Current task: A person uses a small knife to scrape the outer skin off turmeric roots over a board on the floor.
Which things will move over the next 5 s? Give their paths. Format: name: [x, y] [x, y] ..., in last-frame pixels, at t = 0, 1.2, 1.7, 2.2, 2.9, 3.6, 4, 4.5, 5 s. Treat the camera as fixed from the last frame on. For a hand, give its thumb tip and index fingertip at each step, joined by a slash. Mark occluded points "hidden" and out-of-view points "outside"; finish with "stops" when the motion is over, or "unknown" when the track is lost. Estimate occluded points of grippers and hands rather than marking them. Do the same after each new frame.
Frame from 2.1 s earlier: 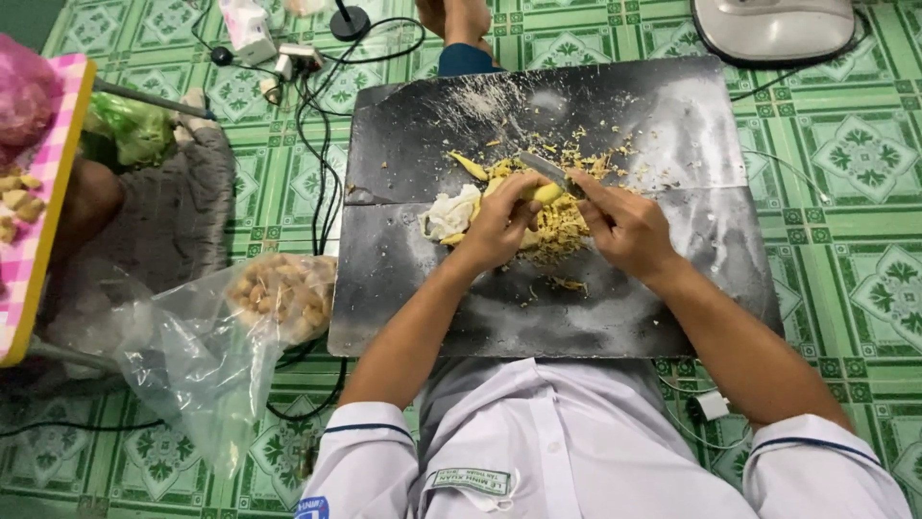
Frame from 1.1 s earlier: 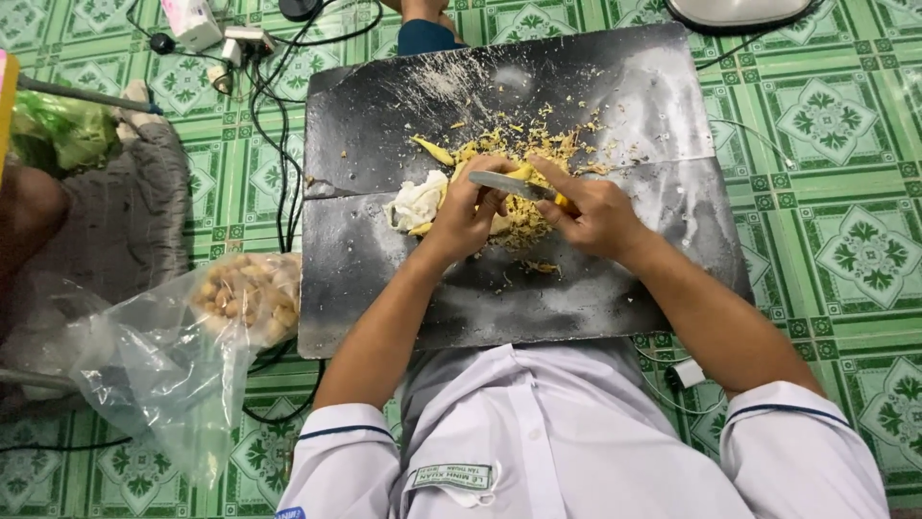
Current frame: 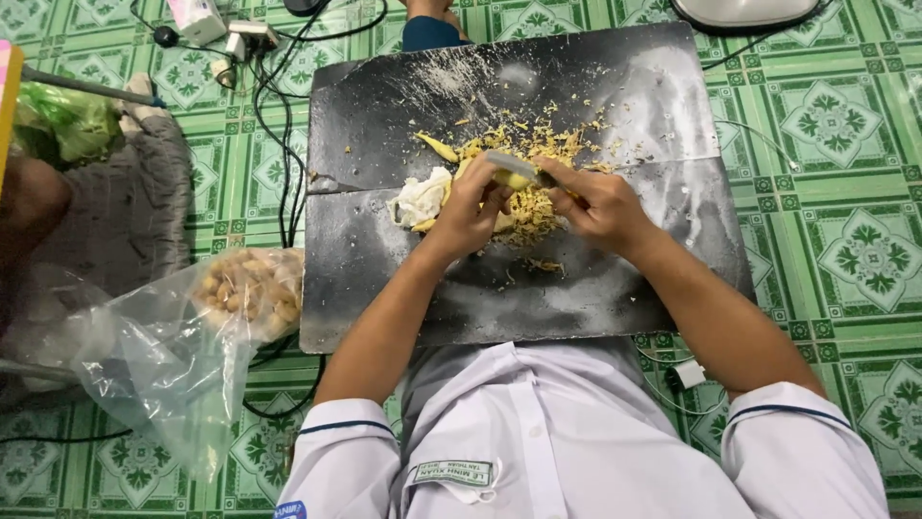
small knife with yellow handle: [536, 174] [561, 135] [552, 162] [534, 165] [542, 170] [548, 182] stops
left hand: [509, 180]/[523, 166] [511, 177]/[522, 160] [514, 178]/[516, 155] [520, 193]/[531, 172] [514, 205]/[525, 168] [507, 176]/[518, 154] [503, 174]/[514, 152] stops
right hand: [556, 191]/[539, 156] [578, 159]/[563, 125] [554, 175]/[537, 140] [550, 185]/[538, 140] [549, 191]/[554, 124] [550, 195]/[541, 137] [550, 195]/[540, 138] stops

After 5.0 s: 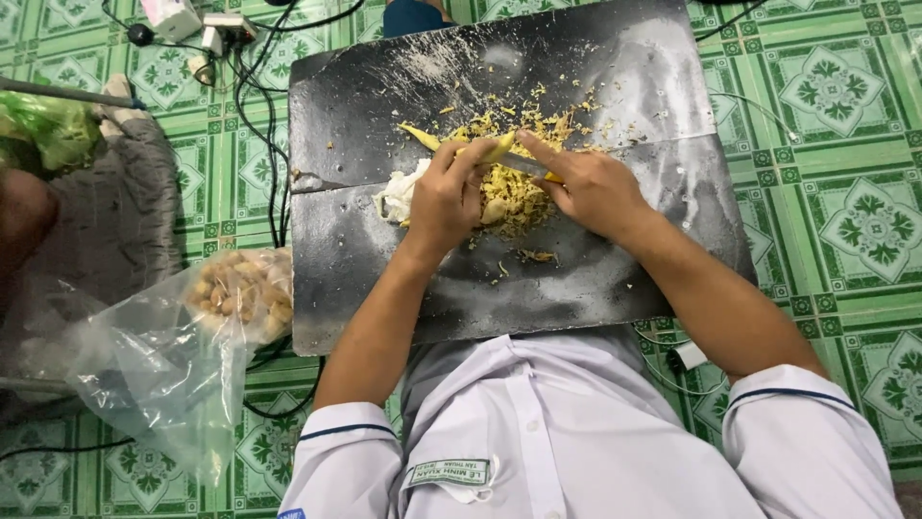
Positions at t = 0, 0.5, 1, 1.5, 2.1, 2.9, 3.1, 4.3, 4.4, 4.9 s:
small knife with yellow handle: [530, 167] [530, 168] [558, 136] [535, 161] [525, 178] [520, 182] [519, 181] [521, 165] [524, 159] [524, 174]
curved yellow turmeric root: [494, 151] [494, 152] [486, 152] [478, 154] [501, 155] [508, 166] [507, 166] [502, 171] [502, 170] [504, 164]
left hand: [486, 161]/[497, 140] [492, 166]/[508, 155] [491, 162]/[475, 146] [480, 158]/[471, 112] [501, 181]/[503, 138] [501, 187]/[507, 152] [498, 185]/[503, 151] [498, 173]/[507, 187] [503, 181]/[514, 166] [504, 193]/[513, 156]
right hand: [539, 181]/[520, 130] [539, 182]/[518, 131] [555, 153]/[567, 95] [542, 173]/[544, 112] [532, 190]/[533, 124] [527, 194]/[521, 133] [527, 191]/[520, 135] [533, 179]/[520, 138] [537, 175]/[524, 134] [529, 188]/[529, 128]

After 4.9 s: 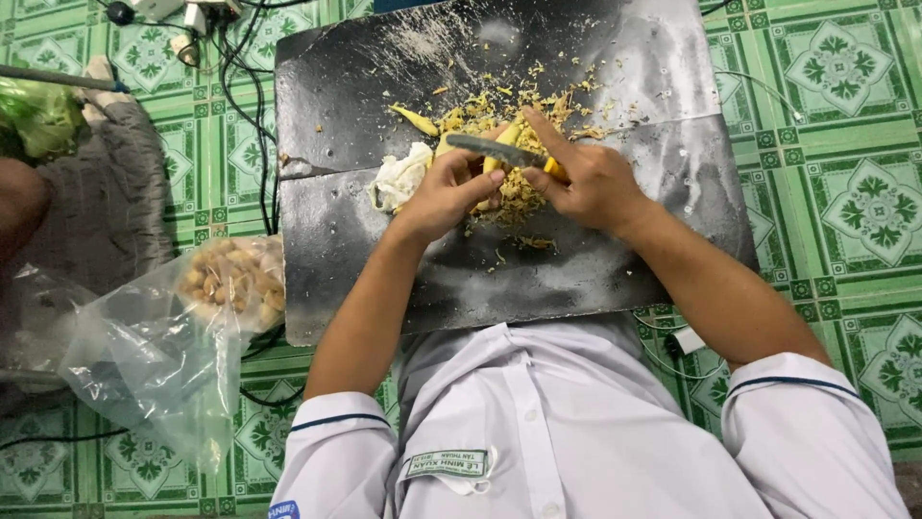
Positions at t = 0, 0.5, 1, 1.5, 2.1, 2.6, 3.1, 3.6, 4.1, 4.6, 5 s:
small knife with yellow handle: [521, 157] [521, 143] [520, 159] [519, 149] [517, 154] [516, 161] [517, 160] [517, 154] [528, 127] [548, 123] [546, 142]
left hand: [500, 177]/[509, 137] [503, 181]/[512, 147] [504, 186]/[505, 136] [504, 190]/[505, 145] [505, 191]/[506, 141] [504, 188]/[502, 137] [504, 188]/[504, 141] [505, 187]/[505, 146] [509, 185]/[508, 133] [502, 162]/[493, 108] [499, 161]/[499, 111]
right hand: [526, 172]/[526, 108] [534, 159]/[519, 117] [525, 173]/[525, 109] [530, 164]/[518, 114] [532, 169]/[519, 115] [528, 173]/[517, 115] [529, 172]/[517, 116] [529, 169]/[516, 117] [546, 145]/[529, 105] [564, 126]/[529, 127] [557, 124]/[546, 168]

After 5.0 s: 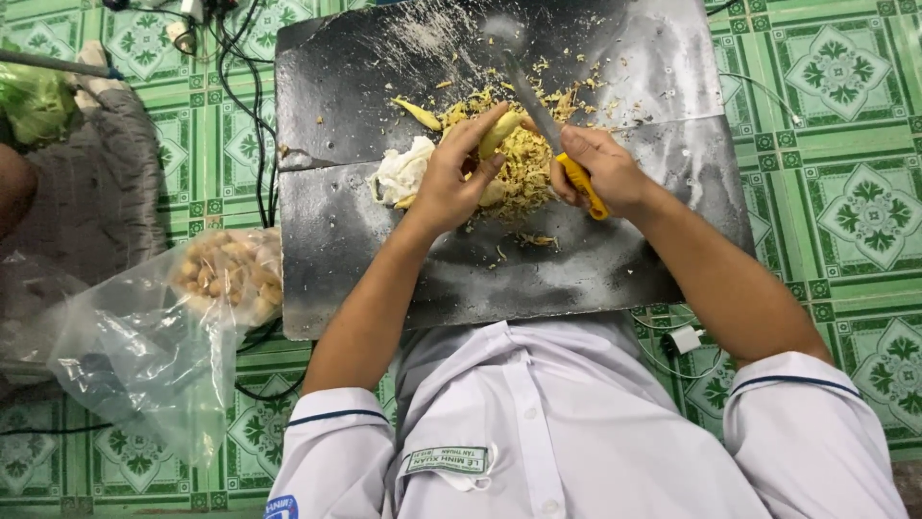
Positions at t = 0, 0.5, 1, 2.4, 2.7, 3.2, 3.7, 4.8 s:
curved yellow turmeric root: [498, 133] [503, 139] [511, 142] [525, 153] [504, 132] [517, 147] [497, 126] [498, 126]
left hand: [503, 153]/[503, 102] [500, 157]/[507, 105] [512, 164]/[505, 134] [516, 166]/[519, 137] [501, 145]/[497, 117] [508, 160]/[514, 130] [497, 141]/[490, 115] [496, 140]/[490, 114]
right hand: [564, 116]/[551, 161] [568, 113]/[555, 159] [567, 131]/[525, 117] [577, 131]/[525, 123] [581, 125]/[528, 130] [579, 131]/[526, 123] [581, 128]/[526, 124] [579, 129]/[528, 116]

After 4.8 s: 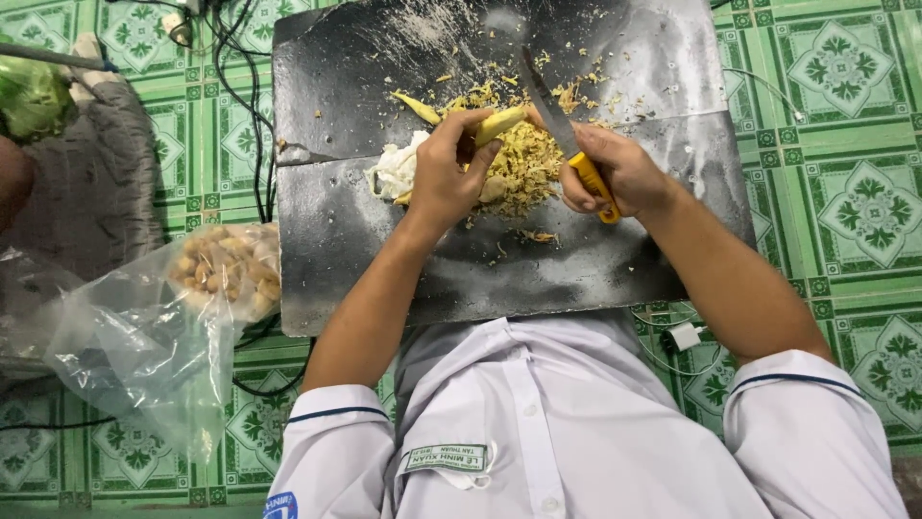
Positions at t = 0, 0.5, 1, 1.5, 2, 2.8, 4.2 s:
small knife with yellow handle: [565, 138] [568, 143] [563, 134] [567, 136] [642, 77] [572, 118] [520, 149]
curved yellow turmeric root: [498, 124] [513, 130] [510, 122] [514, 119] [494, 112] [472, 106] [515, 135]
left hand: [497, 138]/[490, 111] [507, 153]/[504, 116] [511, 146]/[502, 113] [517, 147]/[506, 108] [497, 127]/[486, 103] [477, 124]/[478, 101] [503, 161]/[509, 195]
right hand: [581, 127]/[529, 114] [581, 127]/[584, 151] [576, 126]/[529, 117] [578, 121]/[535, 121] [612, 89]/[604, 69] [564, 130]/[578, 69] [529, 163]/[521, 102]

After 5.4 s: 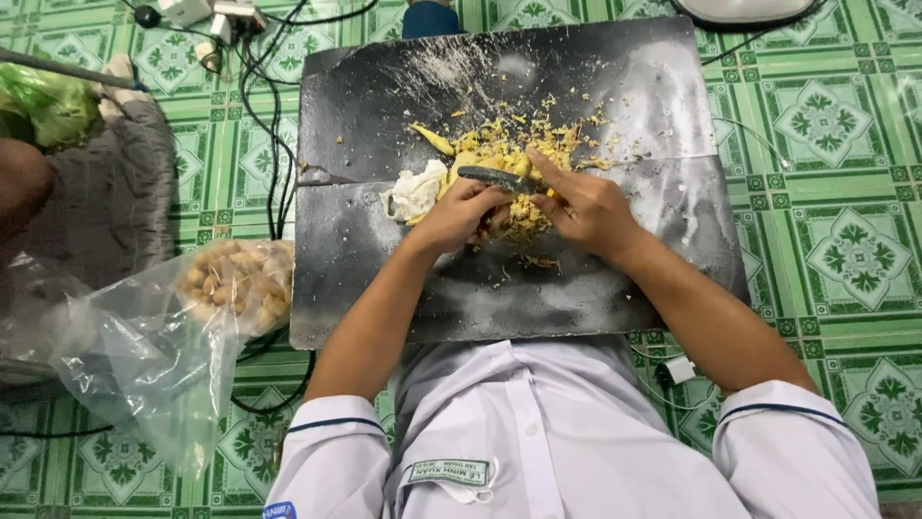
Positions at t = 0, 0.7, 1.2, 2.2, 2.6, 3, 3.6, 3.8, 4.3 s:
left hand: [503, 191]/[502, 217] [505, 189]/[523, 181] [500, 180]/[519, 170] [506, 185]/[517, 191] [505, 184]/[523, 182] [507, 185]/[515, 173] [514, 185]/[522, 177] stops

